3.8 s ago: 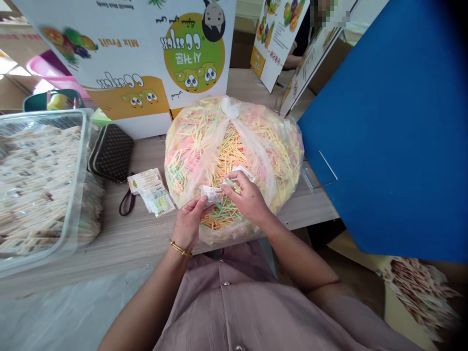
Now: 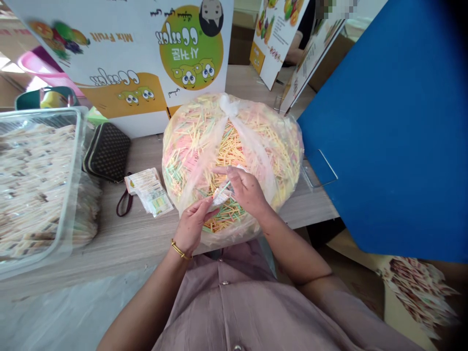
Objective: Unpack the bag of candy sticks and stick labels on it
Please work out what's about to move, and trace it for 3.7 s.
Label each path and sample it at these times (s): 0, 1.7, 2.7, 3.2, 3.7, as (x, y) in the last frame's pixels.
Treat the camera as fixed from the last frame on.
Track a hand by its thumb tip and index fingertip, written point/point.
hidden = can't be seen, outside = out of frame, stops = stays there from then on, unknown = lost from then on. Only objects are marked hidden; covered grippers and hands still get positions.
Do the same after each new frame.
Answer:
small white candy packet: (222, 194) hidden (153, 193) (156, 197) (156, 197)
stack of white printed label packets: hidden (233, 184) (237, 182) (230, 182) (226, 168)
right hand: (227, 164)/(209, 172) (238, 175)/(235, 177) (243, 179)/(250, 166) (230, 182)/(238, 169) (230, 165)/(226, 158)

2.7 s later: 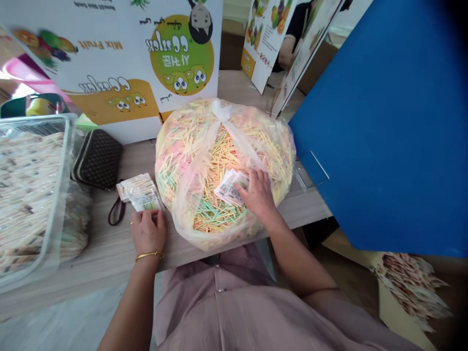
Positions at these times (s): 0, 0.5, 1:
stack of white printed label packets: (231, 186) (224, 187) (220, 173)
left hand: (160, 212)/(158, 214) (221, 209)/(223, 198) (227, 203)/(226, 185)
right hand: (237, 183)/(243, 170) (224, 186)/(232, 173) (224, 169)/(220, 163)

